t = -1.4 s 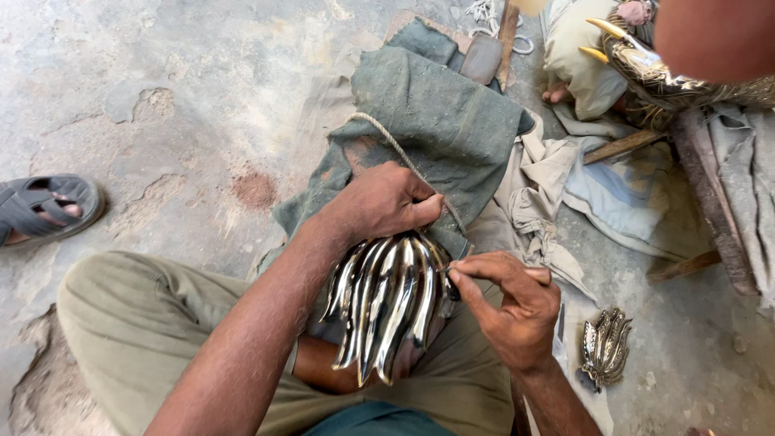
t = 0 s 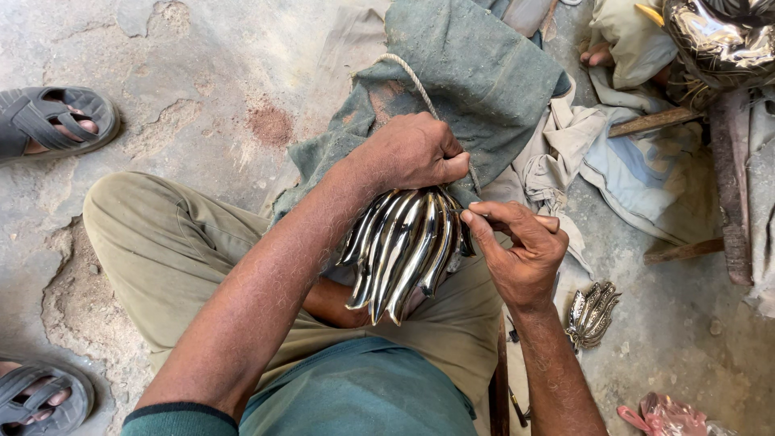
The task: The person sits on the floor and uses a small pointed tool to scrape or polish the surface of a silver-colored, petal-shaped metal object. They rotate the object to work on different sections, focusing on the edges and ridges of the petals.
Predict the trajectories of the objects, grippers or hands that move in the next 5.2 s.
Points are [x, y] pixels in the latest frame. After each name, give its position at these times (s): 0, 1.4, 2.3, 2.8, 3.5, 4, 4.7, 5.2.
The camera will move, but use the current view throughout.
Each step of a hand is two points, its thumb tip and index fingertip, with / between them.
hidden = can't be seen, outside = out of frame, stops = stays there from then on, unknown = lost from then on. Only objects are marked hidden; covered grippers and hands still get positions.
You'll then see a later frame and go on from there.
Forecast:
large silver petal-shaped ornament: [406, 240] [400, 240] [406, 238] [406, 238] [403, 238] [403, 234] [404, 232] [390, 208]
small pointed scraping tool: [511, 218] [504, 234] [505, 274] [502, 259] [497, 258] [494, 267] [492, 264] [497, 235]
left hand: [464, 159]/[456, 161] [461, 158]/[439, 167] [458, 152]/[442, 165] [457, 150]/[447, 160] [456, 151]/[447, 158] [455, 148]/[440, 156] [456, 146]/[441, 149] [424, 116]/[400, 137]
right hand: [468, 216]/[475, 206] [464, 231]/[470, 223] [470, 260]/[479, 256] [466, 246]/[478, 240] [460, 247]/[472, 242] [458, 258]/[468, 253] [464, 257]/[472, 250] [467, 228]/[477, 219]

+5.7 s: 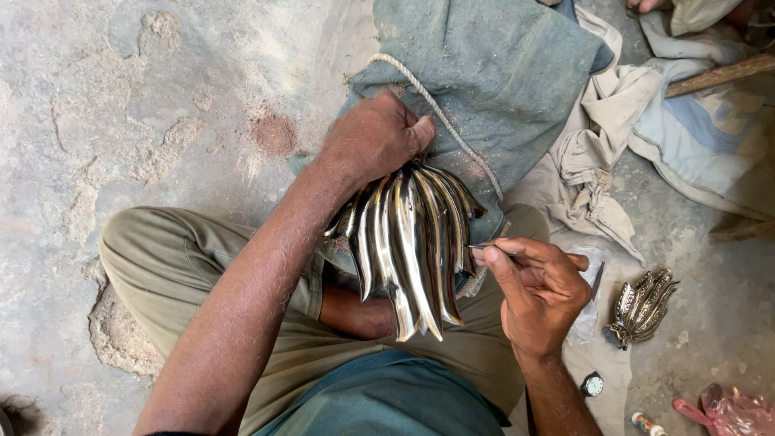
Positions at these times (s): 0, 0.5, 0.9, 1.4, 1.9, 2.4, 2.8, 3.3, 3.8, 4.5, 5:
large silver petal-shaped ornament: [406, 230] [404, 234] [399, 232] [401, 231] [399, 232] [392, 235] stops
small pointed scraping tool: [524, 254] [519, 250] [516, 249] [517, 263] [514, 278] [512, 269] [514, 284] [476, 265] [463, 251] [461, 252] [470, 253]
left hand: [432, 125]/[404, 130] [429, 127]/[408, 146] [427, 128]/[409, 140] [429, 126]/[408, 133] [427, 123]/[407, 141] [436, 134]/[405, 166] [438, 136]/[394, 167] [438, 133]/[395, 154] stops
right hand: [495, 253]/[505, 242] [482, 246]/[495, 238] [480, 245]/[490, 237] [480, 258]/[490, 253] [480, 270]/[490, 268] [478, 273]/[492, 252] [468, 283]/[481, 279] [440, 289]/[439, 277] [435, 282]/[429, 274] [433, 284]/[427, 271] [453, 294]/[445, 289]

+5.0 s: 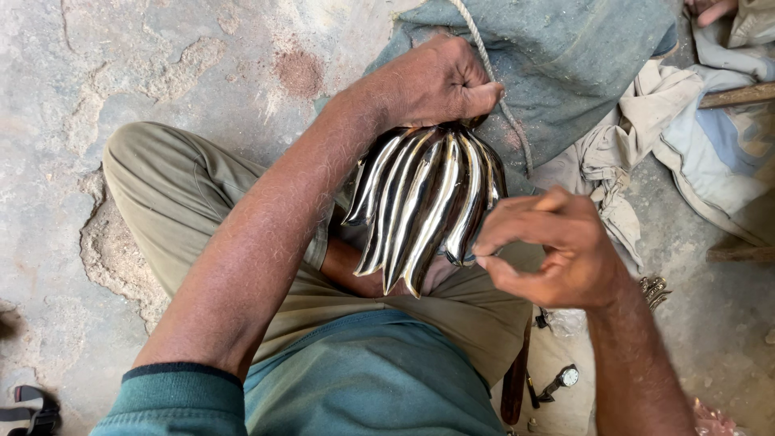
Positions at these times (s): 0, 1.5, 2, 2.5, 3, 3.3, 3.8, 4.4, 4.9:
large silver petal-shaped ornament: [426, 191] [472, 173] [422, 176] [419, 185] [414, 183] [413, 181] [416, 179] stops
small pointed scraping tool: [518, 223] [644, 191] [557, 239] [554, 201] [550, 185] [549, 181] [546, 205] [520, 237] [538, 223]
left hand: [501, 89]/[447, 110] [420, 161]/[452, 100] [491, 86]/[470, 53] [409, 85]/[390, 111] [404, 81]/[391, 108] [404, 78]/[389, 106] [404, 74]/[382, 105] [388, 68]/[374, 102] [392, 74]/[378, 105]
right hand: [490, 263]/[486, 255] [608, 178]/[625, 176] [519, 230]/[534, 217] [517, 191]/[532, 178] [516, 174]/[527, 162] [515, 170]/[525, 159] [508, 197]/[516, 190] [488, 220]/[498, 216] [509, 209]/[515, 203]

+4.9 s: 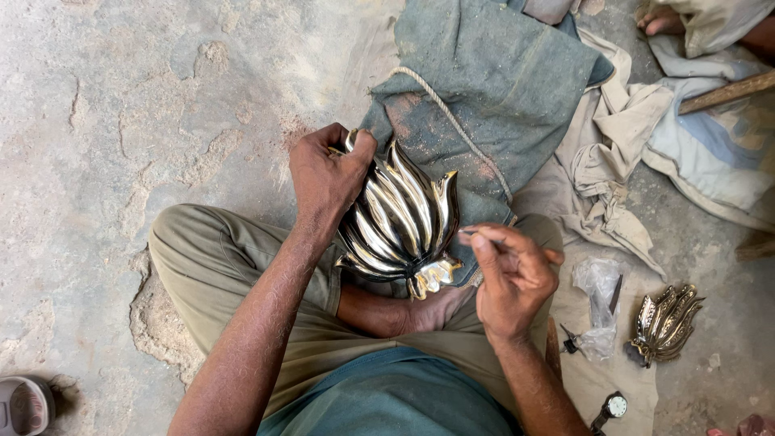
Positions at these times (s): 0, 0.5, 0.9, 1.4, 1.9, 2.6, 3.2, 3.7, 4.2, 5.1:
large silver petal-shaped ornament: [397, 216] [397, 215] [397, 215] [398, 215] [405, 216] [419, 235] [421, 235] [423, 235] stops
small pointed scraping tool: [506, 243] [510, 195] [511, 199] [507, 242] [508, 265] [506, 271] [502, 263] [502, 258] [513, 296] [531, 307]
left hand: [362, 136]/[356, 162] [364, 135]/[359, 152] [364, 134]/[359, 149] [362, 136]/[356, 157] [371, 135]/[366, 154] [489, 203]/[480, 180] [484, 207]/[468, 188] [483, 206]/[466, 183] [484, 204]/[469, 186] [489, 195]/[474, 177]
right hand: [479, 235]/[482, 229] [474, 190]/[478, 181] [473, 198]/[480, 189] [470, 235]/[478, 229] [473, 257]/[479, 254] [474, 277]/[477, 264] [465, 274]/[467, 261] [469, 275]/[470, 268] [473, 290]/[485, 279] [489, 295]/[497, 288]

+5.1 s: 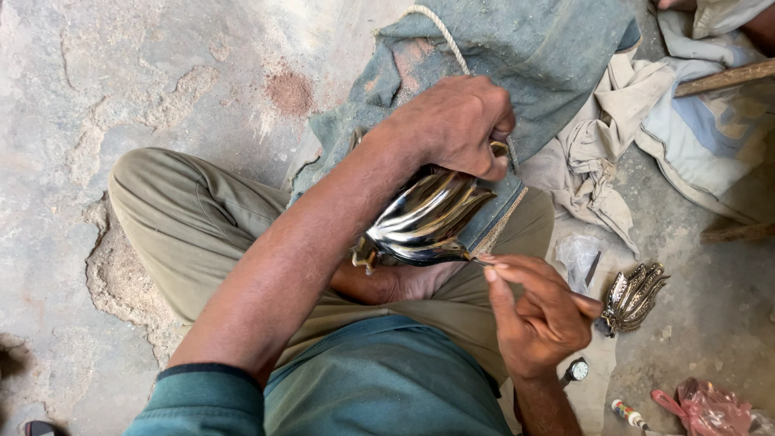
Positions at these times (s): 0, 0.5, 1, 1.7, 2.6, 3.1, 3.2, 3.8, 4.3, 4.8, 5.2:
large silver petal-shaped ornament: [426, 206] [392, 221] [398, 219] [398, 219] [405, 219] [404, 219] stops
small pointed scraping tool: [535, 283] [533, 227] [511, 209] [510, 206] [502, 257] [493, 271] [491, 272] [512, 227] [513, 206] [512, 213] [508, 227]
left hand: [494, 166]/[480, 147] [417, 123]/[388, 125] [410, 119]/[384, 127] [410, 114]/[384, 122] [412, 110]/[384, 118] [414, 111]/[383, 117] [413, 111]/[384, 117] [408, 109]/[383, 118] [403, 110]/[378, 123] stops
right hand: [491, 270]/[503, 264] [490, 218]/[501, 204] [473, 204]/[477, 188] [470, 206]/[476, 191] [466, 244]/[477, 238] [459, 255]/[467, 250] [456, 256]/[466, 252] [479, 222]/[487, 209] [477, 202]/[480, 190] [476, 209]/[483, 198] [475, 220]/[482, 211]

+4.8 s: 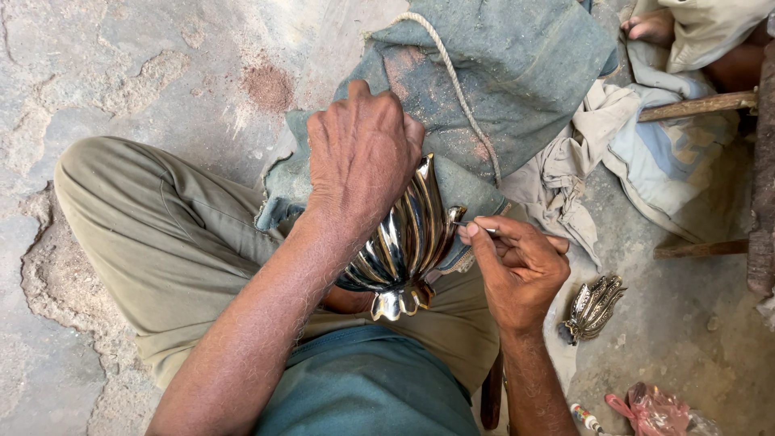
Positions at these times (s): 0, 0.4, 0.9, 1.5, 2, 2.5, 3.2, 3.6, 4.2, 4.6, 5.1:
large silver petal-shaped ornament: [394, 231] [395, 231] [394, 230] [395, 231] [399, 201] [399, 206] stops
small pointed scraping tool: [511, 235] [506, 249] [503, 262] [487, 293] [534, 293] [532, 229] [527, 226] [539, 235] [518, 196] [517, 195] [511, 208]
left hand: [408, 121]/[379, 132] [406, 119]/[377, 129] [408, 117]/[382, 125] [406, 116]/[377, 125] [463, 112]/[443, 105] [465, 125]/[457, 112] [468, 129]/[451, 116] [466, 129]/[446, 117] [468, 126]/[441, 123] [467, 124]/[450, 122] [466, 121]/[439, 121]
right hand: [475, 228]/[483, 218] [472, 239]/[481, 231] [469, 254]/[480, 245] [455, 280]/[462, 278] [508, 284]/[517, 275] [485, 234]/[496, 223] [477, 233]/[482, 220] [493, 227]/[502, 217] [493, 187]/[503, 174] [491, 183]/[499, 173] [479, 202]/[488, 193]

